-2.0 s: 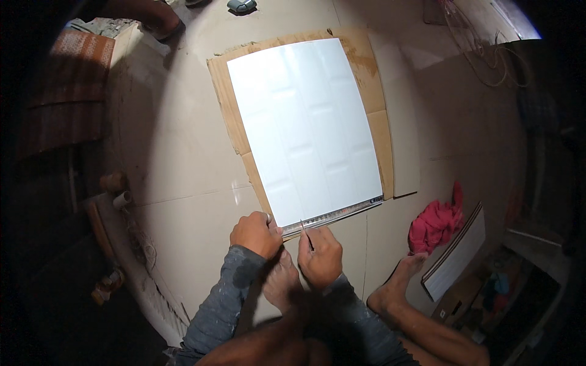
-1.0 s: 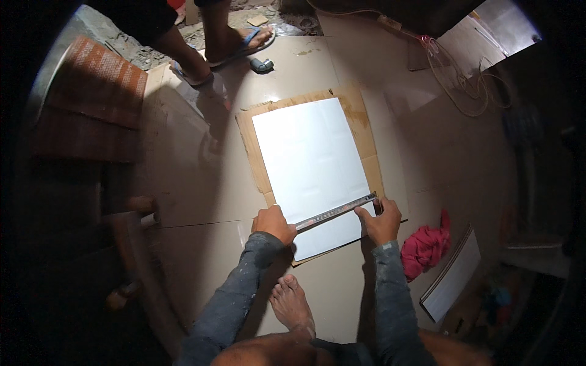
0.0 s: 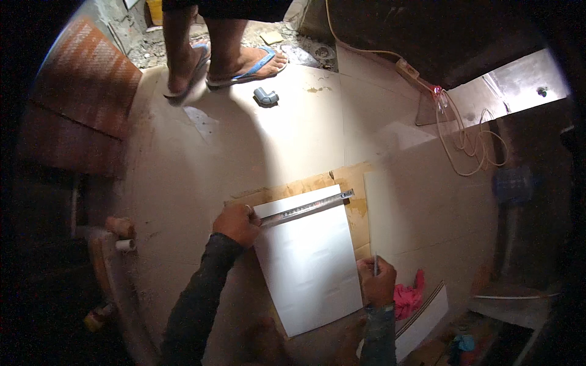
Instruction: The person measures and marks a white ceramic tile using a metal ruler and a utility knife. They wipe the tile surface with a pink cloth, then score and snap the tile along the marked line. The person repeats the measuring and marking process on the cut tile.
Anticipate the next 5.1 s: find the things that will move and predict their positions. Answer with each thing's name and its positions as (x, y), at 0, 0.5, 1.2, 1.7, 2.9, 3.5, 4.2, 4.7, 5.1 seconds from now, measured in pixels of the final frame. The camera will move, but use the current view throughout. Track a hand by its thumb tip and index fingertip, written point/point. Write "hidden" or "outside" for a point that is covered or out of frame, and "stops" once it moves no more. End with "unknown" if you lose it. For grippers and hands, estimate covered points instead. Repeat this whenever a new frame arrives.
slim utility knife: (375, 265) (352, 256) (274, 224) (276, 225) stops
left hand: (254, 225)/(252, 221) (243, 220)/(237, 221) (246, 218)/(239, 219) stops
right hand: (361, 261)/(364, 264) (337, 252)/(336, 256) (274, 223)/(277, 223) stops

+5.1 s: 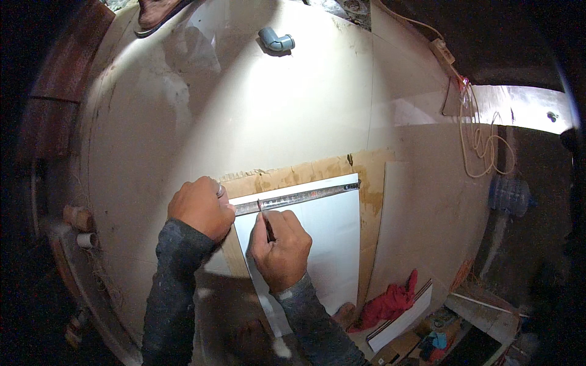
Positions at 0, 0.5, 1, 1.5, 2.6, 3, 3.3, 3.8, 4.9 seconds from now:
tape measure: (289, 199) (290, 199) (288, 200) (287, 200) (282, 201) (281, 202) (282, 202) (285, 202) (292, 337)
slim utility knife: (266, 221) (266, 221) (266, 221) (266, 219) (267, 218) (267, 217) (267, 220) (268, 219) (403, 275)
left hand: (229, 207)/(216, 207) (226, 208)/(214, 206) (228, 205)/(218, 204) (225, 206)/(215, 204) (227, 209)/(219, 205) (228, 209)/(218, 204) (228, 208)/(218, 203) (228, 207)/(219, 204) (310, 284)/(283, 254)
right hand: (264, 217)/(265, 216) (263, 216)/(264, 215) (265, 218)/(266, 215) (264, 218)/(266, 215) (265, 217)/(268, 215) (265, 216)/(268, 214) (265, 217)/(267, 215) (265, 215)/(267, 215) (394, 271)/(391, 264)

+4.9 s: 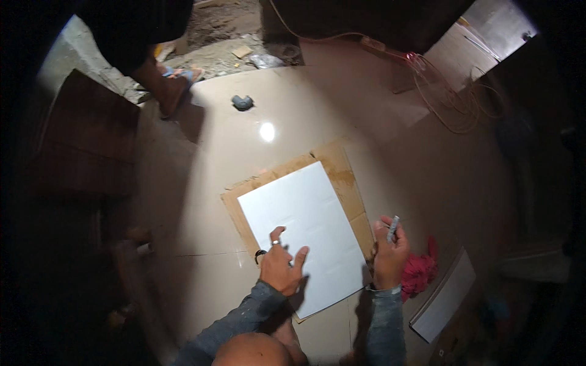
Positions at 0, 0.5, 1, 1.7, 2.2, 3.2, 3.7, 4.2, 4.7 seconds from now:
tape measure: (263, 257) (205, 260) (214, 311) stops
slim utility knife: (393, 229) (361, 227) (357, 236) hidden hidden hidden (387, 243) (394, 239) (394, 231)
left hand: (304, 248)/(280, 229) (231, 258)/(212, 249) (286, 272)/(264, 264) (291, 254)/(261, 242) (293, 273)/(287, 268) (298, 286)/(277, 278) (304, 313)/(282, 290) (301, 310)/(289, 296) (288, 304)/(266, 283)
right hand: (378, 225)/(380, 223) (346, 236)/(358, 227) (341, 247)/(356, 236) (338, 233)/(354, 222) (351, 248)/(364, 242) (375, 246)/(391, 238) (364, 250)/(391, 236) (371, 244)/(396, 230) (374, 248)/(403, 228)

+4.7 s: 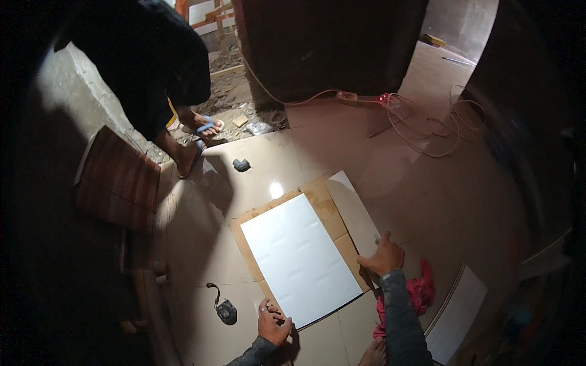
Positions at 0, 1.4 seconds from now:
beige tile strip: (355, 218) (354, 266)
left hand: (291, 319)/(271, 301) (342, 313)/(336, 293)
right hand: (362, 259)/(387, 237) (384, 264)/(364, 237)

